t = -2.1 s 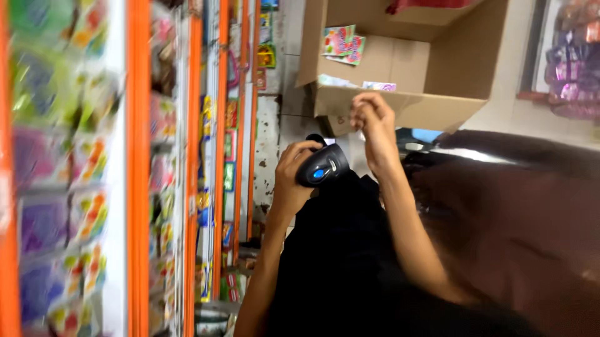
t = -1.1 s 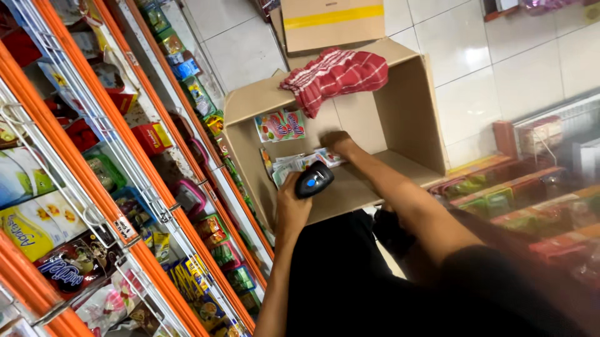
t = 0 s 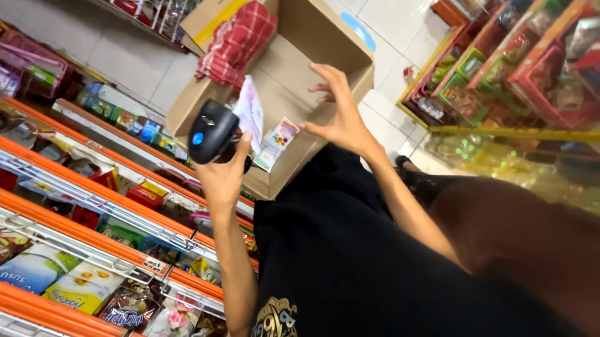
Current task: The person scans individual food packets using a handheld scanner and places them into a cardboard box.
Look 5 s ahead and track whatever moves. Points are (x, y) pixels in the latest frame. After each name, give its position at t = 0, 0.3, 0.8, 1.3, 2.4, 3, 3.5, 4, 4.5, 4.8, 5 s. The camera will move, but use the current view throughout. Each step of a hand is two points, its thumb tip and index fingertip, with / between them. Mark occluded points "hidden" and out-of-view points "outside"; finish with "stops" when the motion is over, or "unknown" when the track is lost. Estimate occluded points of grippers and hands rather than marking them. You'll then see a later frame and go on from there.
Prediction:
black handheld barcode scanner: (213, 132) (210, 128) (242, 119) (266, 152) outside outside outside outside outside outside outside
purple jelly powder packet: (248, 112) (271, 116) (306, 122) (298, 99) outside outside outside hidden hidden hidden hidden
left hand: (249, 137)/(230, 129) (241, 136)/(222, 128) (280, 136)/(264, 127) (250, 175)/(255, 143) outside outside outside outside outside outside outside
right hand: (303, 126)/(311, 67) (302, 115)/(306, 74) (324, 117)/(312, 106) (305, 103)/(303, 96) outside outside outside outside outside outside outside

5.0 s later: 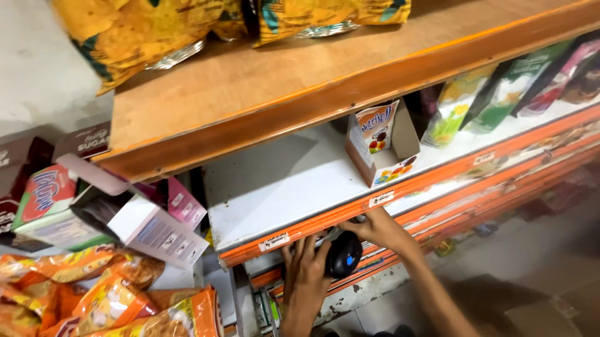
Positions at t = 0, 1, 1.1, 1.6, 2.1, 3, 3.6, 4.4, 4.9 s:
black handheld barcode scanner: (343, 256) (470, 287) (500, 300) (534, 280) (513, 266) (480, 268) (463, 285) (495, 299) (444, 279)
pink and green jelly packet: (517, 270) (517, 270) (517, 270) (517, 270) (503, 280) (516, 260) (503, 252) (499, 258) (490, 264)
left hand: (329, 274)/(329, 242) (478, 302)/(477, 296) (507, 313)/(505, 303) (544, 303)/(548, 296) (524, 289)/(523, 279) (494, 281)/(481, 258) (457, 288)/(449, 266) (488, 291)/(483, 279) (482, 286)/(466, 274)
right hand: (338, 225)/(337, 207) (514, 301)/(488, 291) (540, 314)/(513, 304) (554, 288)/(547, 292) (507, 276)/(503, 278) (516, 266)/(510, 258) (500, 264)/(499, 255) (503, 266)/(496, 250) (485, 282)/(478, 252)

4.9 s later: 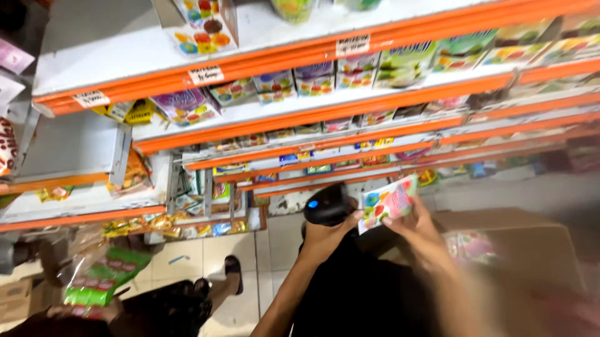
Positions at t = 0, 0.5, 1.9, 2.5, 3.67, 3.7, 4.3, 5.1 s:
black handheld barcode scanner: (327, 205) (281, 152) (252, 165) (246, 153) (253, 146) (252, 143) (240, 139) (298, 195)
pink and green jelly packet: (387, 203) (358, 147) (226, 118) hidden (210, 101) (209, 98) (204, 97) hidden
left hand: (360, 219)/(353, 205) (286, 161)/(274, 140) (247, 158)/(244, 147) (236, 160)/(237, 132) (228, 140)/(238, 132) (228, 140)/(238, 132) (226, 142)/(233, 128) (288, 200)/(303, 181)
right hand: (387, 221)/(401, 194) (369, 154)/(370, 154) (235, 106)/(235, 92) (238, 104)/(242, 84) (219, 92)/(232, 103) (220, 91)/(232, 102) (203, 102)/(222, 93) (363, 191)/(325, 177)

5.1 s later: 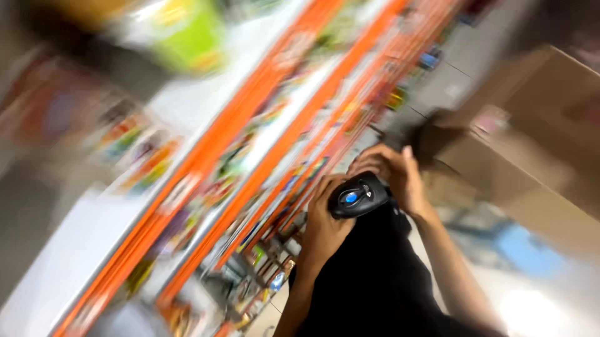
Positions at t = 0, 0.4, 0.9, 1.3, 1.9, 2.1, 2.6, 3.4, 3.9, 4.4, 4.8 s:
black handheld barcode scanner: (358, 196) (471, 189) (473, 148) (473, 142) (438, 118) (424, 118) (441, 121) (532, 144) outside outside (553, 157)
pink and green jelly packet: hidden (456, 122) (456, 122) (460, 121) (474, 142) (473, 140) (444, 143) (486, 126) (520, 112) (566, 119) (478, 93)
left hand: (353, 207)/(352, 182) (466, 200)/(473, 180) (481, 159)/(477, 157) (486, 153)/(481, 154) (462, 137)/(453, 128) (452, 132)/(443, 124) (432, 129)/(436, 109) (513, 144)/(526, 130) (501, 114)/(504, 105) (561, 140)/(532, 79) (475, 115)/(469, 81)
right hand: (409, 145)/(360, 161) (522, 158)/(499, 163) (458, 133)/(463, 139) (470, 129)/(470, 134) (470, 161)/(467, 145) (474, 155)/(471, 134) (495, 175)/(507, 132) (493, 143)/(503, 133) (584, 144)/(565, 150) (572, 127)/(585, 116) (529, 168)/(529, 158)

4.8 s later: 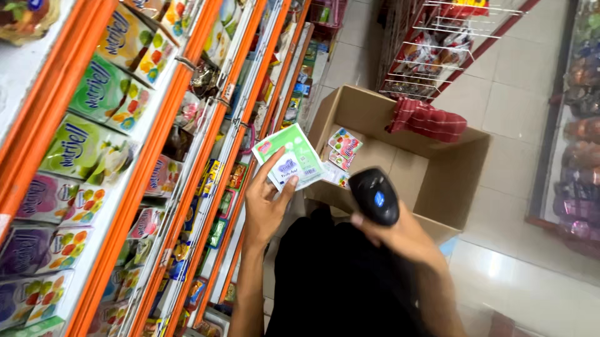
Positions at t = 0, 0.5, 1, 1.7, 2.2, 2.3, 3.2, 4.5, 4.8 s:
black handheld barcode scanner: (374, 197) (347, 220) (385, 183) (317, 155) (227, 213) (209, 219) (118, 291) (138, 283) (254, 246)
pink and green jelly packet: (290, 158) (288, 163) (310, 196) (285, 182) (198, 247) (170, 271) outside hidden hidden
left hand: (296, 178)/(282, 147) (294, 180)/(278, 154) (297, 203)/(289, 207) (257, 192)/(257, 191) (159, 290)/(145, 278) (132, 318)/(107, 314) outside outside (228, 281)/(218, 278)
right hand: (355, 214)/(360, 200) (331, 245)/(345, 241) (350, 202)/(355, 173) (303, 186)/(298, 164) (211, 244)/(211, 235) (195, 260)/(189, 230) (86, 328)/(97, 311) (108, 313)/(112, 301) (233, 263)/(244, 263)

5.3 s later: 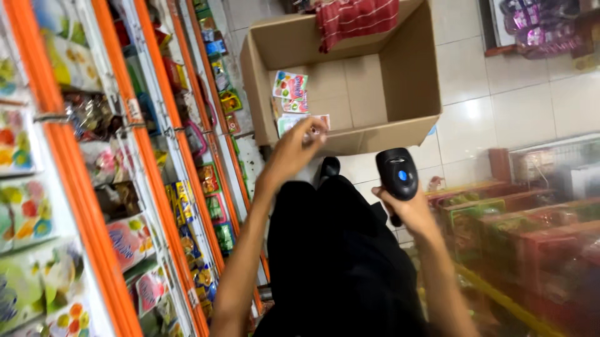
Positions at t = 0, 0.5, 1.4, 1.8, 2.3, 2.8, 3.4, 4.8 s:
black handheld barcode scanner: (397, 174) (404, 147) (394, 108) (386, 123) (358, 134) (396, 139) (370, 188) (218, 313)
pink and green jelly packet: (291, 86) (299, 83) (326, 116) (323, 129) (317, 150) (287, 145) (313, 139) outside
left hand: (321, 141)/(324, 131) (319, 86)/(293, 69) (321, 109)/(322, 102) (289, 137)/(303, 122) (324, 166)/(322, 152) (309, 162)/(311, 156) (340, 167)/(332, 151) outside
right hand: (374, 189)/(385, 194) (380, 155)/(397, 155) (368, 119)/(374, 107) (347, 148)/(361, 140) (333, 158)/(346, 153) (368, 155)/(379, 162) (360, 214)/(373, 207) outside/(192, 321)

